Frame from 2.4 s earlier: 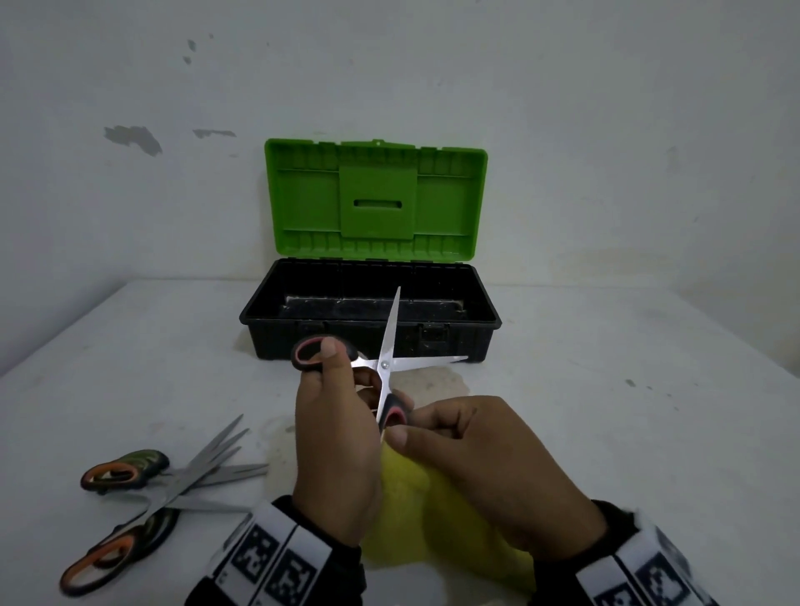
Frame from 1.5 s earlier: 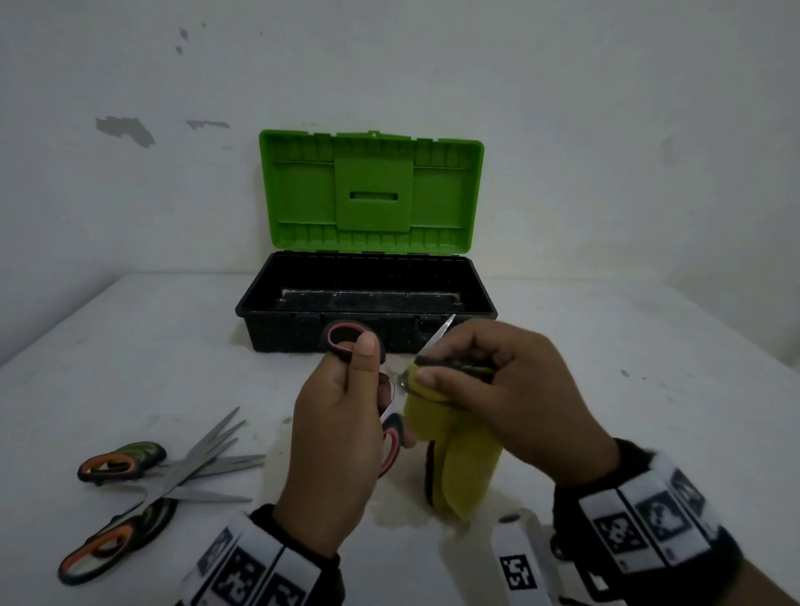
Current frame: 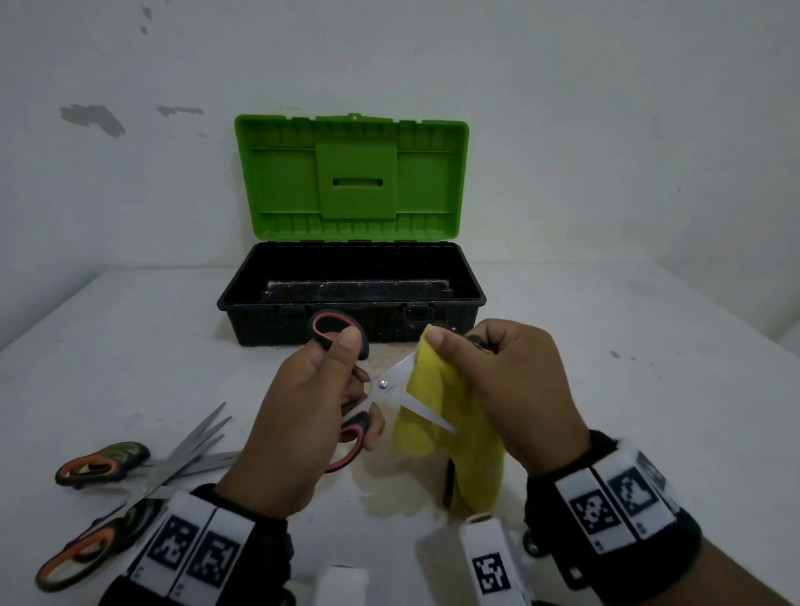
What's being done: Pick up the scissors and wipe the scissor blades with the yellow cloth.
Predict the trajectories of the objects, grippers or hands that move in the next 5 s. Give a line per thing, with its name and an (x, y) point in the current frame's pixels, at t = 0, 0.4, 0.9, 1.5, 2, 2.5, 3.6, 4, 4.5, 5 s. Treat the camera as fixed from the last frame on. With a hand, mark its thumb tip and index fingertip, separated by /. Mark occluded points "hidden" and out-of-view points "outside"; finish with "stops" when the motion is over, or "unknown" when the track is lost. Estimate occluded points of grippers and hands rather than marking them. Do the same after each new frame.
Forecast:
yellow cloth: (460, 427) (458, 424) (484, 394) (461, 447) (461, 447) (469, 439) (493, 395) (452, 451) (466, 424) (473, 433)
left hand: (355, 327)/(342, 386) (352, 319)/(342, 379) (339, 321)/(326, 386) (376, 331)/(388, 367) (386, 351)/(393, 384) (378, 354)/(384, 390) (341, 324)/(336, 386) (360, 327)/(355, 385) (357, 330)/(348, 390) (350, 338)/(344, 398)
right hand: (432, 333)/(482, 377) (429, 332)/(476, 376) (490, 290)/(522, 346) (397, 341)/(411, 365) (403, 346)/(420, 374) (414, 336)/(435, 364) (471, 312)/(484, 341) (405, 371)/(424, 387) (441, 331)/(479, 371) (442, 338)/(477, 377)

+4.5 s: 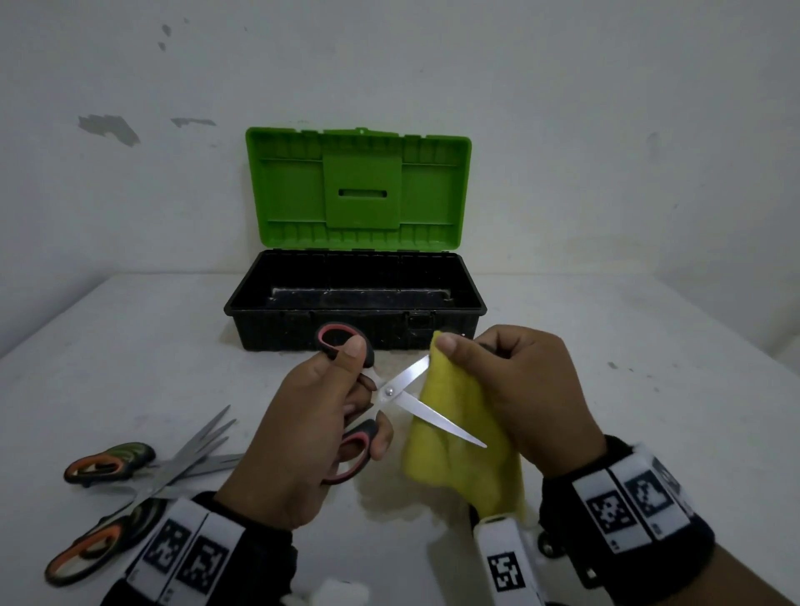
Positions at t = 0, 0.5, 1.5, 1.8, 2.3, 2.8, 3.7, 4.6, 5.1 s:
scissors with black and red handles: (388, 392) (381, 403) (387, 403) (390, 401) (392, 415) (385, 410) (360, 392) (375, 382) (369, 385)
yellow cloth: (465, 431) (473, 440) (449, 451) (449, 465) (487, 408) (426, 437) (457, 401) (413, 438) (403, 448)
left hand: (361, 337)/(351, 395) (355, 345)/(347, 403) (372, 351)/(363, 405) (380, 348)/(380, 399) (375, 358)/(361, 409) (383, 351)/(379, 398) (341, 339)/(332, 391) (338, 337)/(353, 378) (329, 344)/(350, 382)
right hand: (442, 340)/(478, 379) (443, 347)/(477, 385) (419, 351)/(461, 386) (400, 376)/(443, 405) (465, 308)/(484, 334) (411, 397)/(427, 418) (478, 370)/(477, 376) (404, 390)/(394, 380) (389, 389)/(388, 401)

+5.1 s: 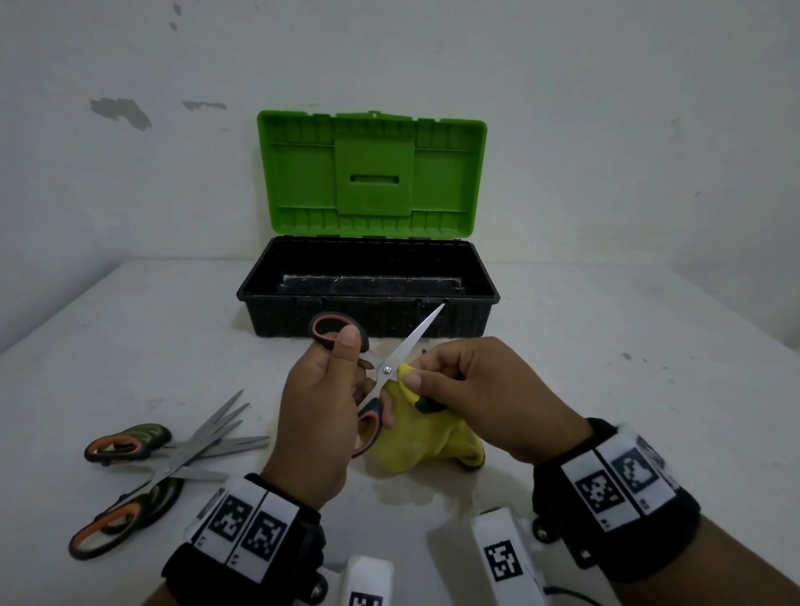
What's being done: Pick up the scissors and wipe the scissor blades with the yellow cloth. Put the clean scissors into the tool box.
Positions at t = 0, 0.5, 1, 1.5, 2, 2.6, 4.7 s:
scissors with black and red handles: (386, 370) (385, 361) (388, 361) (366, 326) (385, 314) (380, 326) hidden
yellow cloth: (422, 431) (426, 425) (455, 429) (476, 424) (513, 443) stops
left hand: (347, 328)/(367, 366) (347, 317)/(368, 355) (344, 326)/(357, 371) (323, 311)/(348, 331) (347, 320)/(363, 323) (359, 354)/(367, 354) unknown
right hand: (405, 373)/(404, 386) (411, 366)/(413, 380) (451, 371)/(455, 390) (457, 366)/(461, 360) (398, 352)/(393, 377) (392, 364)/(390, 376) unknown

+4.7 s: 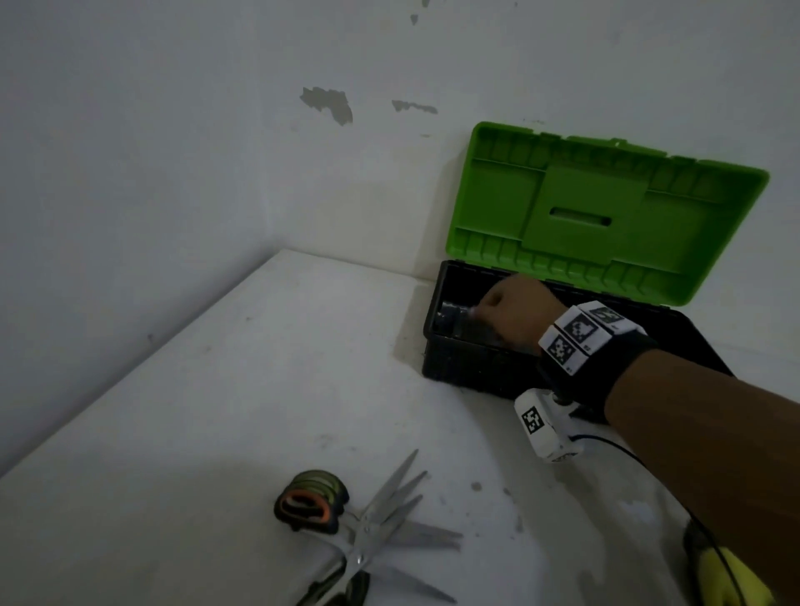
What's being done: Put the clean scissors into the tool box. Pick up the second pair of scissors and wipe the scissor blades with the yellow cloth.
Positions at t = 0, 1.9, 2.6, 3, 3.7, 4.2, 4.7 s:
yellow cloth: (729, 575) (729, 575) (729, 575) outside outside outside outside
scissors with black and orange handles: (358, 556) hidden outside outside outside (768, 605) outside

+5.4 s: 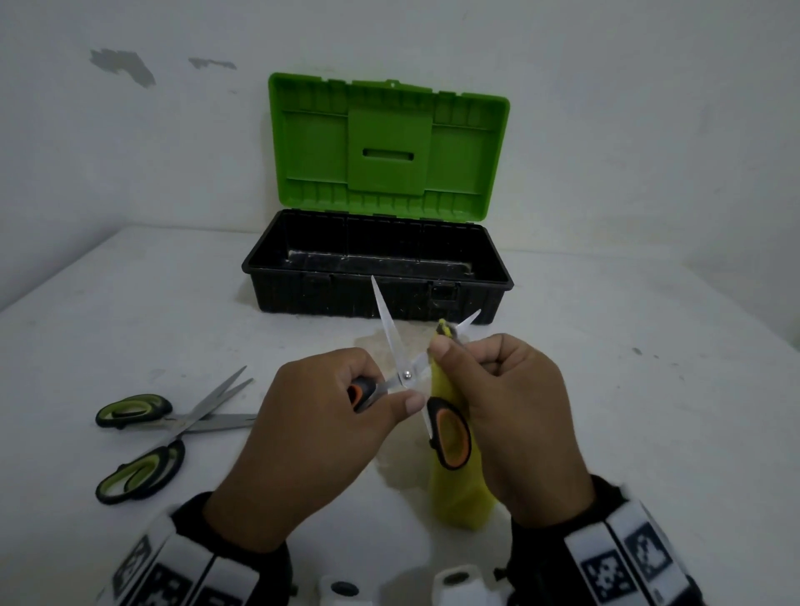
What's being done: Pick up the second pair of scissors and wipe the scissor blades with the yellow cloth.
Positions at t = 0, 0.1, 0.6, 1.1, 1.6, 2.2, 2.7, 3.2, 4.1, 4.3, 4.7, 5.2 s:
yellow cloth: (458, 469) (458, 478) (466, 466) (472, 446) (481, 434) (448, 476) (453, 465) (473, 446) (487, 410) (458, 452) (444, 456) (484, 410)
left hand: (428, 394)/(383, 404) (427, 397)/(381, 407) (426, 407)/(379, 413) (422, 407)/(379, 410) (419, 409)/(377, 420) (434, 399)/(393, 405) (438, 408)/(395, 410) (429, 412)/(384, 418) (416, 392)/(371, 404) (421, 385)/(373, 392) (428, 391)/(382, 399) (413, 391)/(370, 387)
right hand: (435, 343)/(454, 372) (425, 351)/(446, 379) (439, 344)/(457, 371) (454, 331)/(464, 361) (475, 318)/(483, 351) (427, 369)/(438, 387) (450, 356)/(461, 375) (459, 346)/(469, 369) (511, 306)/(509, 344) (439, 354)/(451, 379) (425, 342)/(433, 373) (508, 301)/(504, 342)

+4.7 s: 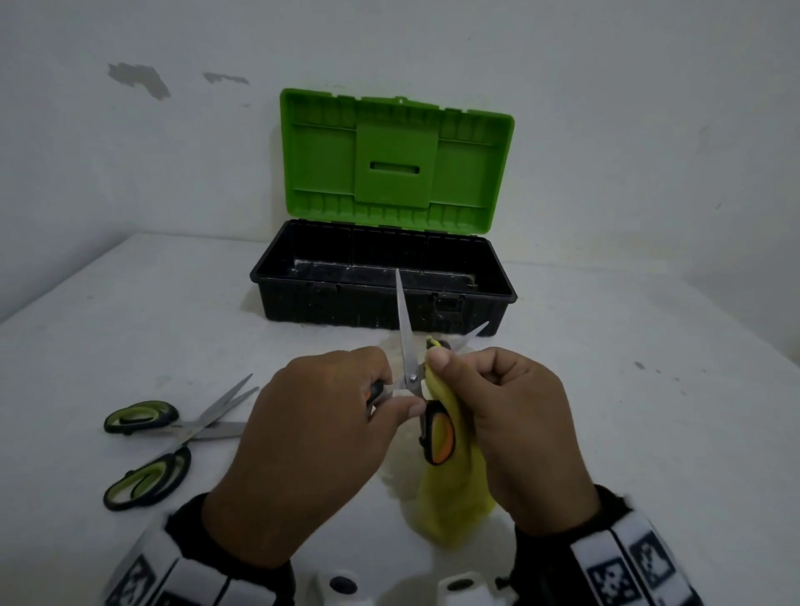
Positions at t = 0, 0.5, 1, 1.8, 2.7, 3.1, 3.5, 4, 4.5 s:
yellow cloth: (455, 469) (494, 424) (542, 435) (514, 471) (501, 469) (489, 465) (474, 469) (476, 458) (504, 424)
scissors with black and orange handles: (412, 379) (402, 382) (405, 400) (452, 406) (449, 394) (436, 388) (423, 385) (412, 389) (413, 389)
left hand: (437, 403)/(391, 410) (421, 402)/(378, 397) (363, 370)/(372, 382) (382, 343)/(427, 361) (406, 334)/(429, 348) (406, 322)/(421, 362) (395, 311)/(413, 350) (384, 314)/(403, 368) (383, 320)/(399, 364)
right hand: (434, 354)/(440, 385) (516, 314)/(511, 354) (564, 306)/(556, 325) (477, 383)/(486, 392) (462, 404)/(479, 394) (450, 369)/(470, 392) (443, 360)/(467, 397) (460, 349)/(485, 388) (513, 312)/(522, 360)

